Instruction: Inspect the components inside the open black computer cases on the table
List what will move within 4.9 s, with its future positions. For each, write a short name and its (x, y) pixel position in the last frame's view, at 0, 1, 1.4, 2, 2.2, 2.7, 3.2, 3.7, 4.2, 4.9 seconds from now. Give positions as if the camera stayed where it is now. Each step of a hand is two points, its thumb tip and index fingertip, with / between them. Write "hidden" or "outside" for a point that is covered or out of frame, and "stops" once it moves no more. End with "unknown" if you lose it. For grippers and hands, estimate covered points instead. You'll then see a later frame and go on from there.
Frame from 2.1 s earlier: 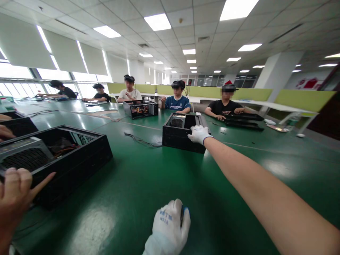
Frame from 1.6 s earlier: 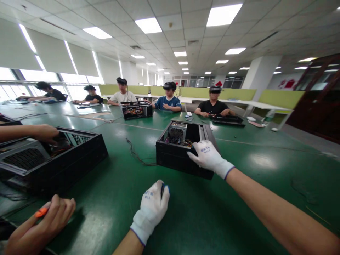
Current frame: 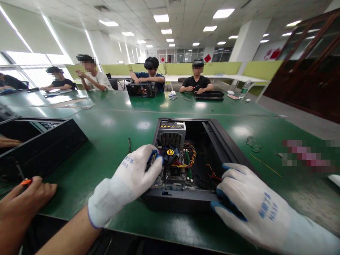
black computer case with dark motherboard: (191, 164) (202, 168) stops
black CPU cooler with yellow label: (170, 154) (170, 154) (170, 154) (176, 156) (176, 156) (202, 152) (213, 149) (218, 145) stops
multicolored power cable bundle: (190, 156) (185, 163) (196, 157) (199, 173) stops
left hand: (160, 157)/(157, 157) (172, 166)/(170, 166) (173, 166)/(171, 165) (172, 166)/(170, 165) (172, 166)/(170, 165) (173, 166)/(171, 165) (180, 160)/(177, 153) (177, 164)/(176, 158) (176, 162)/(177, 156) (178, 163)/(179, 155)
right hand: (217, 204)/(220, 199) (196, 167)/(193, 167) (209, 175)/(207, 173) (178, 165)/(176, 160) (178, 165)/(176, 160) (194, 159)/(191, 156) (198, 156)/(197, 152) stops

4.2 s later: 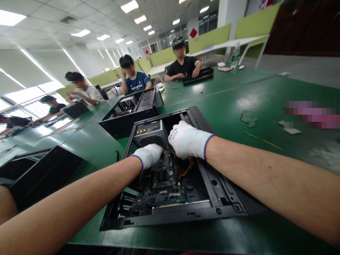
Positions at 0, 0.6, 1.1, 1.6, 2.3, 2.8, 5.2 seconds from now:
black computer case with dark motherboard: (174, 170) (174, 170) (174, 170) (174, 170) (174, 170) (174, 170) (50, 193)
black CPU cooler with yellow label: (176, 145) (175, 145) (167, 148) (167, 149) (171, 148) (172, 147) hidden
left hand: (161, 162)/(164, 155) (163, 163)/(165, 154) (159, 165)/(163, 152) (159, 162)/(163, 152) (160, 164)/(163, 155) (161, 165)/(164, 154) (79, 203)/(78, 202)
right hand: (176, 152)/(176, 146) (177, 152)/(176, 148) (176, 153)/(175, 148) (175, 151)/(176, 145) (178, 153)/(177, 147) (178, 153)/(177, 147) (88, 159)/(105, 159)

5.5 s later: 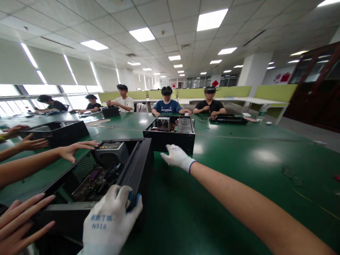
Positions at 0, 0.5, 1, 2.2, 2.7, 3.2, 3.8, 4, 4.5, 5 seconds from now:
black computer case with dark motherboard: (104, 181) (80, 168) stops
black computer case with blue motherboard and graphics card: (171, 134) (169, 134) (171, 137) (239, 210) (230, 216) (224, 220) stops
black CPU fan with square heatsink: hidden hidden hidden (215, 181) (215, 181) (199, 183) (206, 159) (207, 154) (209, 144) (209, 144)
left hand: (135, 194)/(129, 195) (134, 171)/(129, 171) (151, 203)/(151, 202) (193, 239)/(185, 251) (208, 223)/(197, 228) (202, 157)/(197, 156) (195, 155)/(188, 144) (194, 154)/(188, 141) (198, 180)/(196, 171) (197, 196)/(198, 184)
right hand: (161, 154)/(166, 149) (179, 142)/(183, 134) (183, 142)/(185, 138) unknown

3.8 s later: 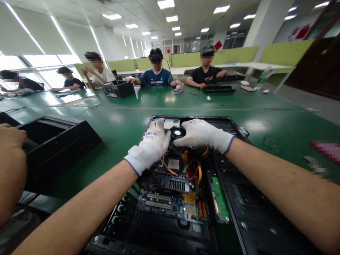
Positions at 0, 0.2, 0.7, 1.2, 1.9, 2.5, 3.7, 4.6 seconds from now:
black CPU fan with square heatsink: (177, 135) (178, 130) (183, 118) (184, 118) (185, 121) (184, 122) (185, 123) (185, 126)
left hand: (168, 131)/(163, 119) (167, 130)/(161, 116) (173, 156)/(174, 147) (174, 170)/(177, 158) (171, 167)/(175, 159) (171, 168)/(177, 160) (171, 169)/(177, 159) (173, 171)/(176, 158)
right hand: (174, 143)/(183, 137) (175, 133)/(187, 133) (179, 119)/(190, 118) (180, 120)/(189, 119) (179, 123)/(189, 121) (178, 124)/(188, 122) (179, 126)/(189, 124) (178, 130)/(187, 125)

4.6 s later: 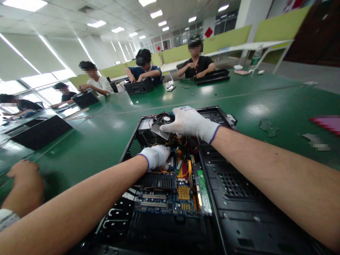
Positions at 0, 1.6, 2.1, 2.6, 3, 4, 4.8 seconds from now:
black computer case with blue motherboard and graphics card: (187, 184) (188, 179) (175, 173) (101, 159) (84, 156) (65, 158) (65, 158)
slim black computer case with green motherboard: (140, 86) (140, 86) (140, 86) (140, 86) (140, 86) (140, 86) (153, 103)
black CPU fan with square heatsink: (164, 124) (156, 164) (156, 164) hidden hidden hidden hidden
left hand: (167, 169)/(170, 155) (124, 226)/(132, 228) (112, 211)/(115, 214) (126, 197)/(121, 178) (96, 175)/(97, 166) (139, 150)/(139, 146) (152, 104)/(149, 101)

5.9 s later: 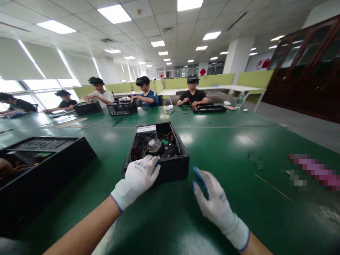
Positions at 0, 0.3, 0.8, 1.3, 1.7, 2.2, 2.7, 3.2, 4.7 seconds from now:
slim black computer case with green motherboard: (158, 152) (152, 179) (161, 225) (169, 244) (170, 237) (175, 227) (179, 218) stops
round CPU cooler with silver center: (155, 147) (155, 147) (155, 147) (166, 188) (167, 186) (183, 165) (183, 163) (184, 165) (186, 167)
left hand: (159, 165)/(158, 158) (160, 199)/(162, 189) outside outside outside outside (156, 221)/(163, 203) (162, 204)/(169, 186) (168, 201)/(168, 190)
right hand: (195, 184)/(193, 168) (178, 190)/(184, 189) outside (162, 205)/(170, 184) (161, 198)/(168, 186) (180, 174)/(186, 165) (181, 169)/(187, 161) (182, 170)/(187, 161) (184, 170)/(186, 162)

